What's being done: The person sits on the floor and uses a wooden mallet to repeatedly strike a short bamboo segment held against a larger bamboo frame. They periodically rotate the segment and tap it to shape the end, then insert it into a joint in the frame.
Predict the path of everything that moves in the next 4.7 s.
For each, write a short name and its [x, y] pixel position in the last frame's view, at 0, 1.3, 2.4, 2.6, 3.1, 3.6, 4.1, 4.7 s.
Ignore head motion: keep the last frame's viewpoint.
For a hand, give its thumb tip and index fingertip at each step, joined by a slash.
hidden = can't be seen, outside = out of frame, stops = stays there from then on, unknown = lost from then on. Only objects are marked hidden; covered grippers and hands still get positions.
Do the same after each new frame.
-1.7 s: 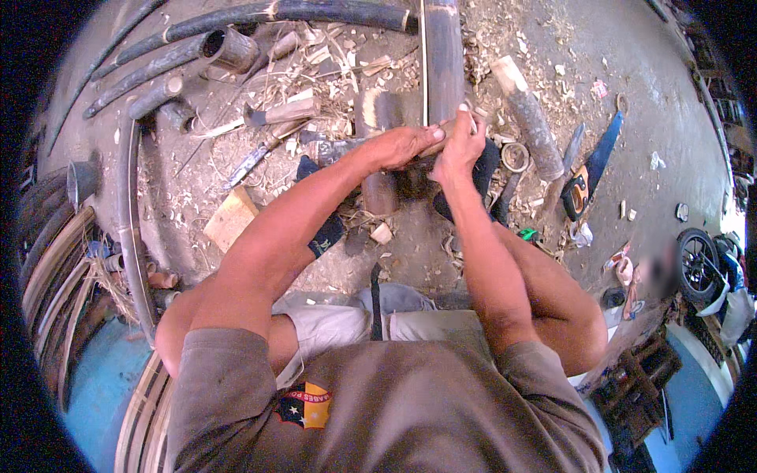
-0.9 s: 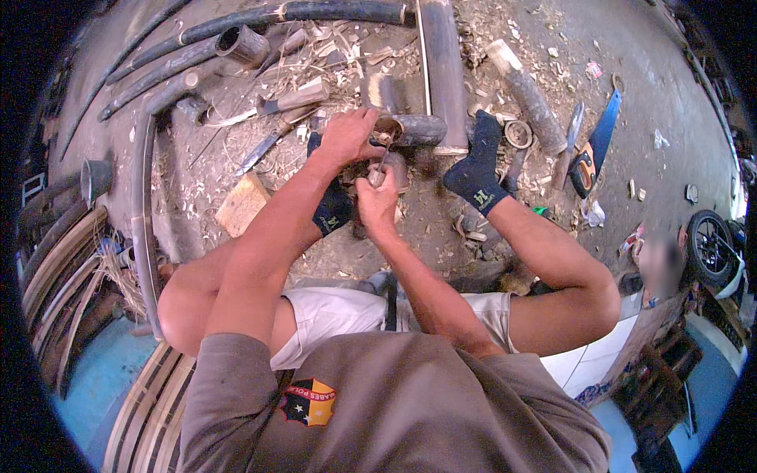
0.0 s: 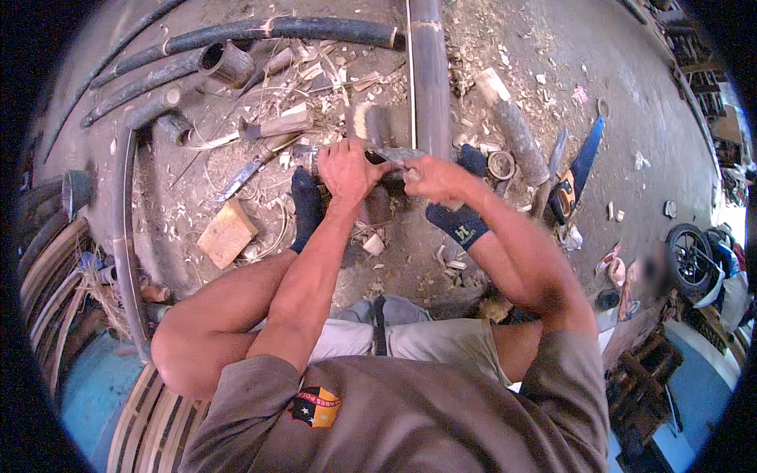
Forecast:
wooden-handled chisel: [273, 65] [273, 65] [279, 58] [277, 69] [194, 52] [173, 63] [170, 56] [272, 106]
short carving knife with brown handle: [405, 168] [403, 236] [408, 247] stops
left hand: [395, 168]/[359, 150] [356, 187]/[341, 151] [278, 69]/[273, 61] [280, 75]/[273, 65] [199, 45]/[183, 53] [199, 48]/[181, 57] [176, 35]/[171, 52] [271, 83]/[273, 97]
right hand: [410, 190]/[411, 178] [391, 251]/[409, 240] [511, 160]/[537, 139] [513, 156]/[537, 137] [514, 153]/[537, 136] [515, 156]/[537, 137] [519, 153]/[529, 135] [550, 288]/[557, 281]

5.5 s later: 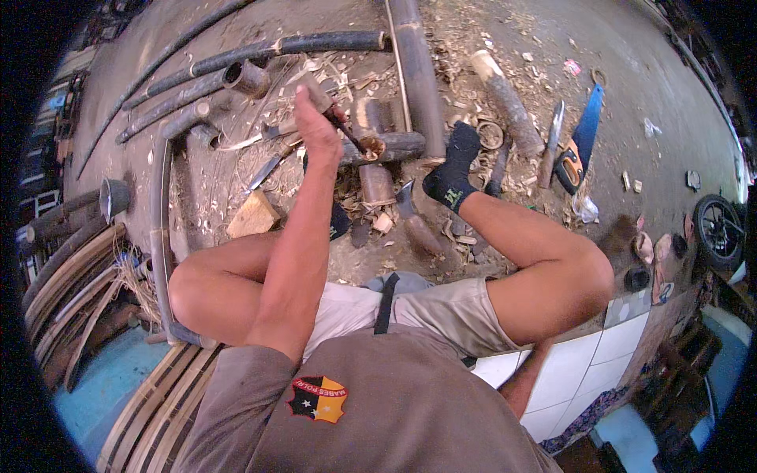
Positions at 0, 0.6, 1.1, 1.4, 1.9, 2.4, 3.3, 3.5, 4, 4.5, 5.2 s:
wooden-handled chisel: [323, 106] [341, 95] [354, 95] [351, 98] [349, 99] [336, 102] [348, 103] [348, 101] [350, 108] [353, 108] [352, 128]
thick brown bamboo mallet: [537, 209] [557, 87] [413, 28] [411, 35] [401, 40] [396, 43] [389, 47] [399, 47] [351, 66] [348, 48] [329, 84]
left hand: [293, 89]/[317, 93] [326, 81]/[348, 90] [371, 83]/[362, 85] [364, 86]/[363, 95] [338, 85]/[352, 91] [317, 86]/[337, 92] [360, 88]/[360, 101] [360, 87]/[360, 101] [364, 95]/[362, 102] [371, 105]/[366, 104] [374, 128]/[367, 117]
right hand: [550, 281]/[571, 275] [528, 118]/[543, 100] [427, 29]/[444, 29] [428, 43]/[446, 38] [414, 58]/[434, 46] [411, 64]/[431, 51] [400, 63]/[422, 46] [414, 61]/[433, 48] [388, 81]/[383, 52] [354, 67]/[368, 24] [376, 137]/[384, 60]

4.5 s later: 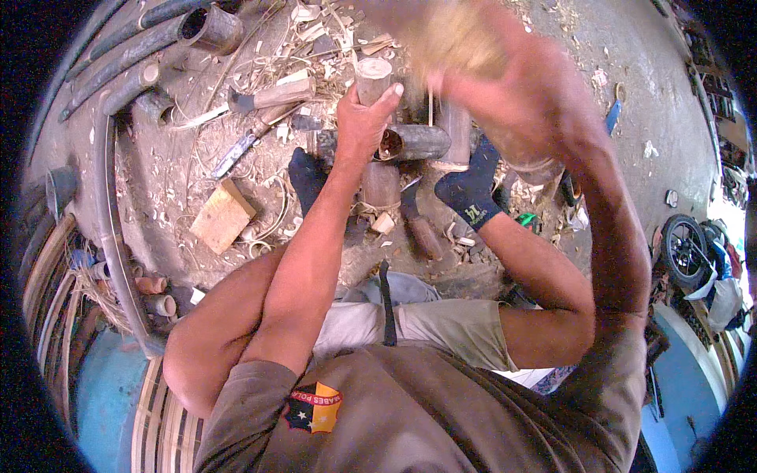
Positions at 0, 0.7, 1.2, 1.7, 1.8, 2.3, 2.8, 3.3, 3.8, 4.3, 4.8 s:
wooden-handled chisel: [373, 88] [370, 118] [367, 140] [397, 70] [397, 75] [397, 81] [393, 86] [390, 88] [398, 111] [394, 153] [394, 84]
thick brown bamboo mallet: [447, 41] [413, 102] [408, 148] [516, 92] [518, 77] [522, 68] [527, 62] [492, 62] [474, 93] [440, 163] [527, 127]
left hand: [401, 91]/[389, 83] [401, 124]/[391, 105] [412, 138]/[404, 118] [430, 74]/[410, 59] [428, 78]/[408, 64] [427, 82]/[410, 74] [419, 86]/[405, 79] [416, 97]/[398, 83] [424, 122]/[410, 96] [426, 143]/[418, 121] [423, 90]/[410, 84]
right hand: [443, 73]/outside [443, 183]/[490, 78] [433, 214]/[463, 131] [501, 124]/[535, 79] [504, 105]/[538, 60] [506, 91]/[532, 30] [515, 80]/[541, 14] [478, 98]/[486, 39] [479, 162]/[512, 68] [459, 230]/[486, 150] [512, 167]/[555, 111]

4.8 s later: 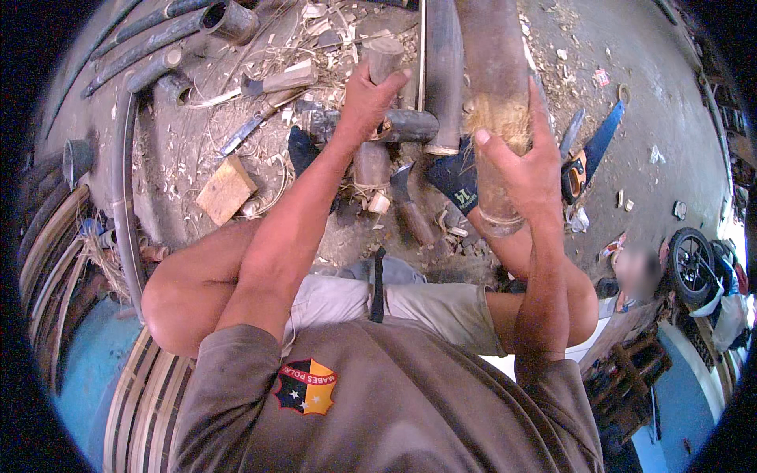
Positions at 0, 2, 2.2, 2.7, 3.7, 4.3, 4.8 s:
wooden-handled chisel: [382, 70] [403, 122] [376, 78] [356, 72] [371, 86] [366, 69] [366, 76]
thick brown bamboo mallet: [498, 97] [436, 109] [456, 116] [484, 124] [451, 74] [444, 134] [483, 124]
left hand: [408, 74]/[398, 70] [420, 137]/[415, 114] [393, 94]/[381, 82] [388, 70]/[374, 67] [398, 95]/[391, 84] [394, 82]/[383, 71] [393, 79]/[382, 77]
right hand: [483, 134]/[528, 83] [451, 161]/[493, 82] [456, 186]/[500, 113] [467, 173]/[519, 112] [425, 131]/[458, 49] [441, 201]/[485, 138] [464, 174]/[527, 107]

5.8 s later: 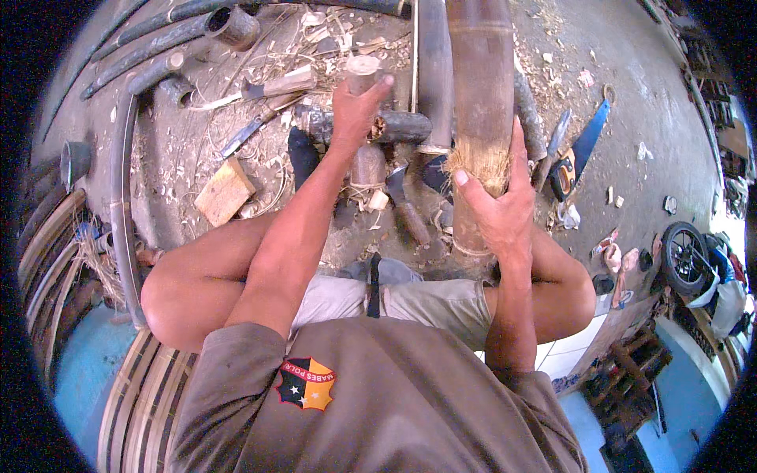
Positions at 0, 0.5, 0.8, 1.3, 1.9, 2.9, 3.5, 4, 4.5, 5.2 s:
wooden-handled chisel: [362, 79] [362, 80] [361, 79] [374, 93] [390, 108] [330, 80] [177, 29] [221, 3] [410, 167] [394, 173]
thick brown bamboo mallet: [483, 128] [491, 101] [490, 89] [438, 92] [498, 123] [440, 159] [434, 154] [482, 157] [485, 231] [455, 228]
left hand: [389, 79]/[377, 77] [390, 77]/[380, 80] [388, 79]/[378, 81] [399, 106]/[391, 91] [409, 115]/[398, 100] [355, 72]/[344, 67] [193, 12]/[177, 26] [256, 0]/outside [409, 177]/[431, 150] [395, 189]/[402, 169]
right hand: [461, 176]/[514, 121] [461, 141]/[531, 75] [456, 130]/[531, 60] [422, 160]/[448, 88] [439, 179]/[495, 121] [424, 208]/[464, 163] [422, 201]/[456, 162] [433, 215]/[486, 178] [428, 288]/[472, 243] [413, 284]/[461, 237]

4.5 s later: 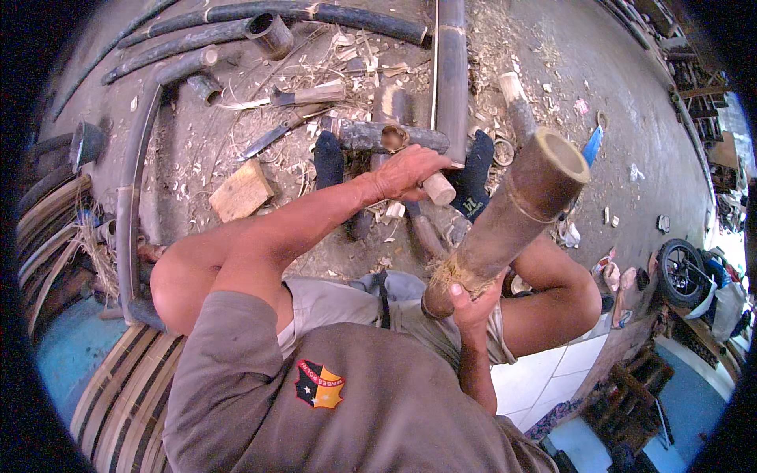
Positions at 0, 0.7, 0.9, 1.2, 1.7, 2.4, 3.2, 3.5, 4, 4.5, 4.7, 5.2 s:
wooden-handled chisel: [429, 179] [413, 184] [405, 187] [412, 184] [419, 150] [423, 163] [414, 174] [416, 174] [407, 162] [416, 146] [418, 124] [431, 179]
thick brown bamboo mallet: [503, 231] [473, 232] [443, 212] [472, 259] [449, 180] [457, 183] [461, 218] [465, 210] [448, 184] [443, 175] [532, 170] [494, 224]
left hand: [427, 189]/[450, 162] [414, 200]/[422, 181] [403, 202]/[422, 183] [408, 202]/[429, 181] [429, 166]/[441, 145] [429, 167]/[434, 158] [410, 182]/[423, 164] [417, 179]/[425, 162] [418, 167]/[422, 150] [437, 149]/[435, 135] [429, 140]/[423, 126] [432, 185]/[437, 163]
right hand: [451, 284]/[489, 246] [434, 285]/[477, 243] [406, 258]/[451, 228] [403, 258]/[436, 229] [422, 230]/[457, 202] [437, 218]/[460, 200] [437, 255]/[461, 231] [424, 245]/[457, 223] [422, 234]/[448, 211] [428, 203]/[456, 186] [433, 195]/[466, 172] [471, 246]/[495, 225]

